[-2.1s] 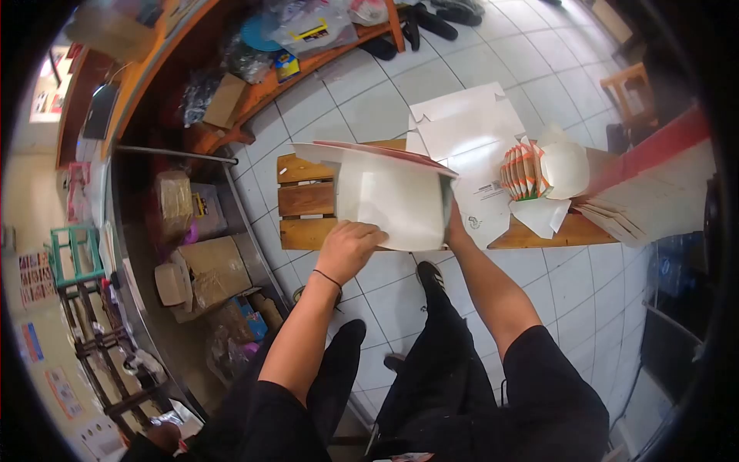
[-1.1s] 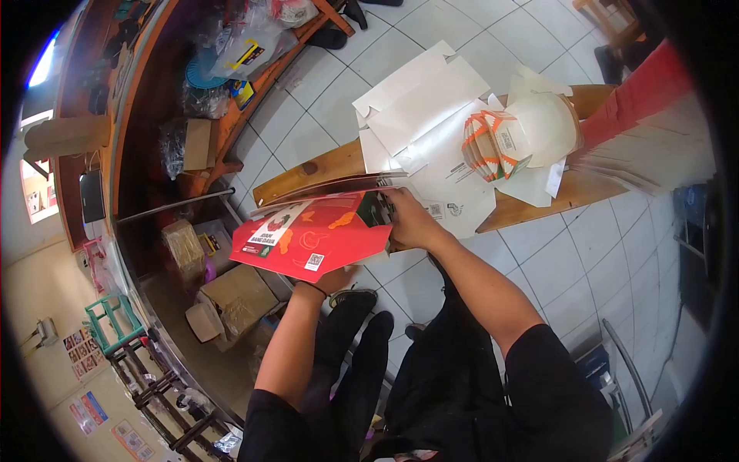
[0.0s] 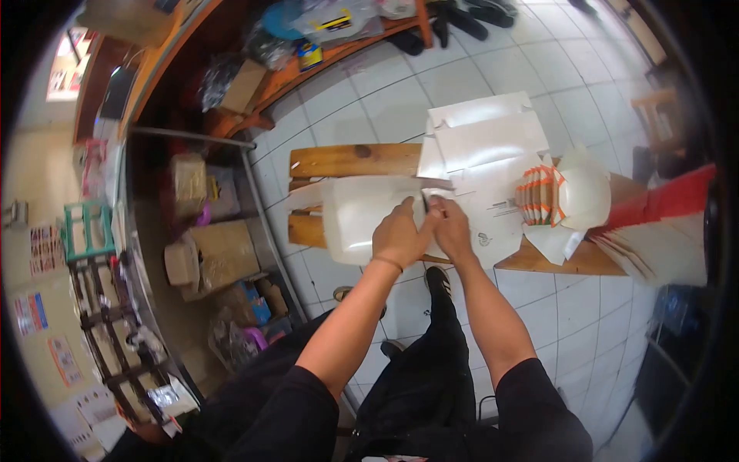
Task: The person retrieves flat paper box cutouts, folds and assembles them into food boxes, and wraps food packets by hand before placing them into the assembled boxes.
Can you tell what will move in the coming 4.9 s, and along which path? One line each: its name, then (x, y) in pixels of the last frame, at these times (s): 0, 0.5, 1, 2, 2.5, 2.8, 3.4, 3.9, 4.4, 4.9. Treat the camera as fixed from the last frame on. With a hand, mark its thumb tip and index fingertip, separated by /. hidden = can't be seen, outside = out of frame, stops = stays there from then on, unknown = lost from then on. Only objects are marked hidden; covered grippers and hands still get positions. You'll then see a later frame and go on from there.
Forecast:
red and white folded food box: (369, 217) (351, 231) stops
left hand: (430, 216)/(411, 207) (355, 432)/(356, 426) outside outside outside outside (275, 461)/(275, 452) (128, 412)/(129, 410) (127, 327)/(128, 318) (123, 416)/(120, 409)
right hand: (433, 206)/(434, 199) (422, 340)/(423, 327) outside (455, 456)/(456, 449) outside outside (167, 393)/(143, 392) (146, 402)/(144, 405) (174, 450)/(175, 450) (196, 454)/(195, 454)

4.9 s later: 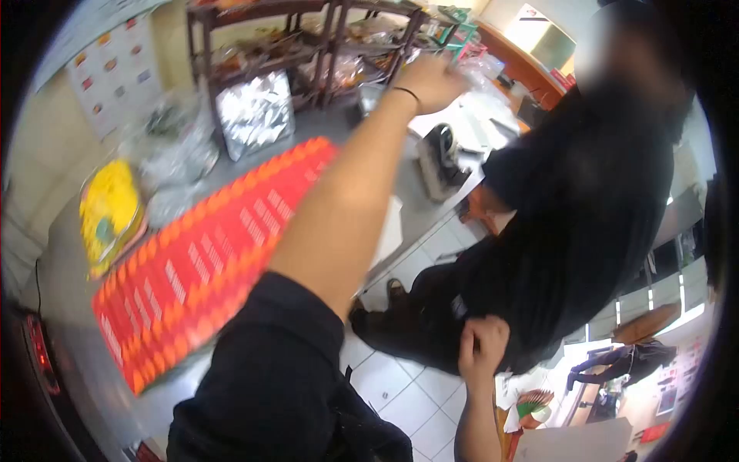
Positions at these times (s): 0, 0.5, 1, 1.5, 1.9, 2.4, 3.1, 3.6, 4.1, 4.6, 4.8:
purple plastic bin lid: (220, 353) (220, 353) (220, 353) (224, 298) (213, 290) (172, 253) (143, 232) stops
stack of flat paper box cutouts: hidden hidden hidden hidden hidden (260, 310) (260, 310) (226, 288) (226, 298) (232, 299) (232, 299)
left hand: (462, 86)/(454, 78) outside/(285, 453) (260, 442)/(252, 433) (245, 344)/(239, 331) (247, 340)/(242, 327) (218, 324)/(214, 311) (249, 314)/(249, 307) (244, 288)/(240, 277) (240, 274)/(236, 262) (250, 281)/(245, 266) (247, 279)/(242, 261)
right hand: (473, 329)/(472, 327) outside (332, 389)/(328, 378) outside (304, 392)/(304, 387) (352, 453)/(351, 450) (326, 457)/(328, 453) (311, 454)/(314, 453) stops

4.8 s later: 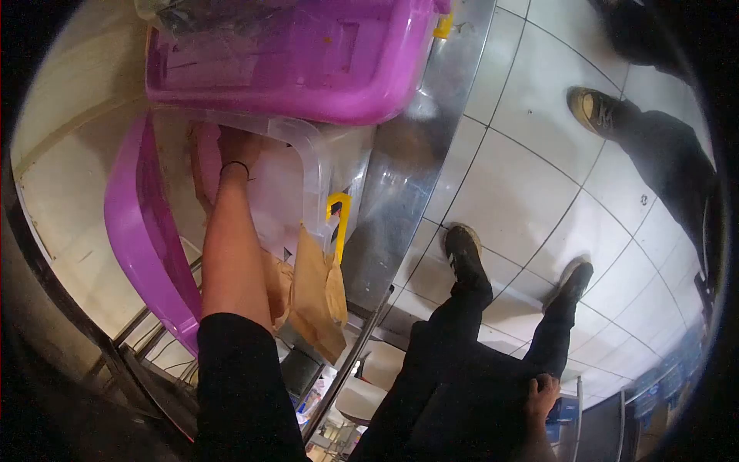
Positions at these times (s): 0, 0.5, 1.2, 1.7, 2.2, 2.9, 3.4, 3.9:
stack of flat paper box cutouts: (263, 188) (262, 188) (236, 202) (253, 218) (262, 197) (241, 189) (237, 190) (244, 216)
left hand: (266, 121)/(237, 106) (258, 123)/(238, 111) (216, 176)/(213, 143) (242, 175)/(238, 131) (262, 154)/(254, 119) (285, 137)/(275, 119) (284, 140)/(268, 118) (229, 167)/(225, 135)
right hand: (533, 384)/(540, 379) (526, 388)/(535, 384) (524, 397)/(530, 394) (530, 398)/(535, 395) (522, 395)/(528, 391) (517, 393)/(522, 391) (522, 391)/(528, 388) (529, 392)/(532, 388)

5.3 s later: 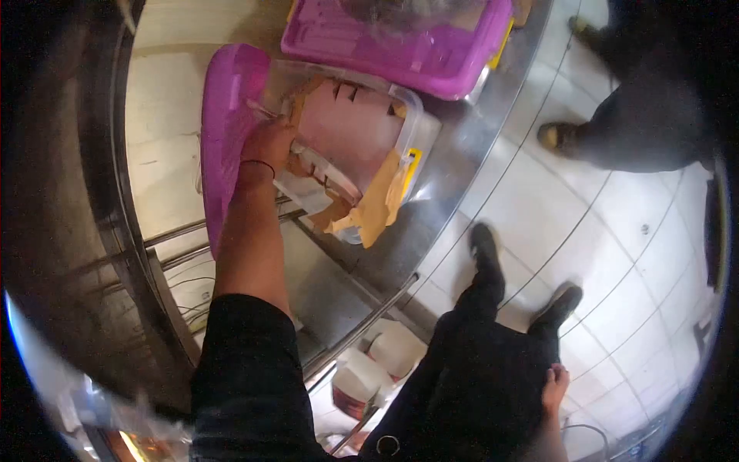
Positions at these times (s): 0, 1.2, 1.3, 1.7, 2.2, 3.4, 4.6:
stack of flat paper box cutouts: (306, 171) hidden hidden hidden outside (101, 432) (139, 404)

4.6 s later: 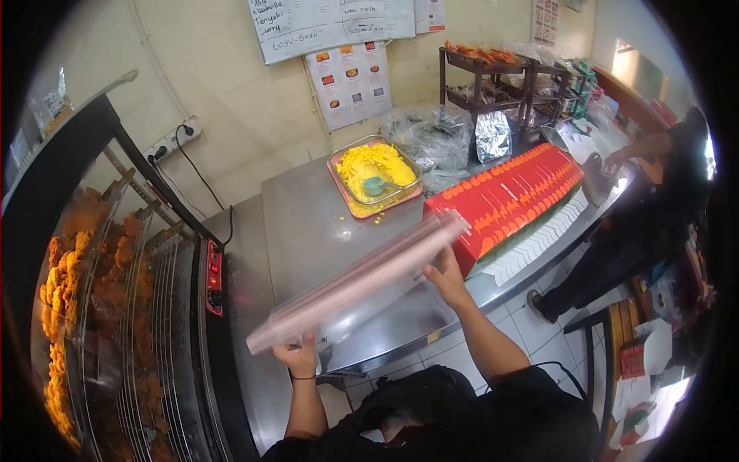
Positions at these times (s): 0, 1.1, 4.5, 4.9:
stack of flat paper box cutouts: (360, 286) (339, 268) (369, 305) (348, 275)
left hand: (310, 333)/(286, 319) (293, 313)/(291, 309) (297, 335)/(297, 349) (303, 326)/(294, 318)
right hand: (419, 272)/(424, 240) (418, 267)/(424, 241) (420, 285)/(413, 285) (420, 280)/(415, 279)

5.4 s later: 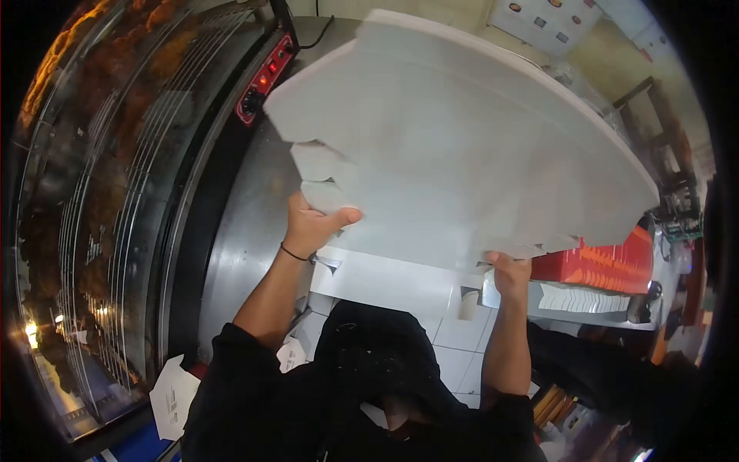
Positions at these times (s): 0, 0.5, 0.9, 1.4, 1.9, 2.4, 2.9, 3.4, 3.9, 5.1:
stack of flat paper box cutouts: (439, 167) (442, 192) (424, 201) (406, 177) (403, 181) (430, 183) (421, 203) (427, 191) (424, 209) (433, 206)
left hand: (359, 212)/(346, 192) (354, 201)/(357, 186) (366, 215)/(360, 201) (363, 211)/(357, 203) (343, 206)/(347, 195) (426, 221)/(381, 182) (343, 195)/(346, 212) (372, 185)/(364, 184) (338, 261)/(322, 245) (360, 248)/(357, 239)
right hand: (494, 253)/(496, 238) (541, 270)/(519, 238) (483, 244)/(488, 230) (426, 218)/(466, 198) (461, 226)/(459, 211) (446, 219)/(451, 219) (449, 225)/(446, 223) (437, 208)/(438, 193) (455, 320)/(465, 313) (469, 302)/(469, 286)

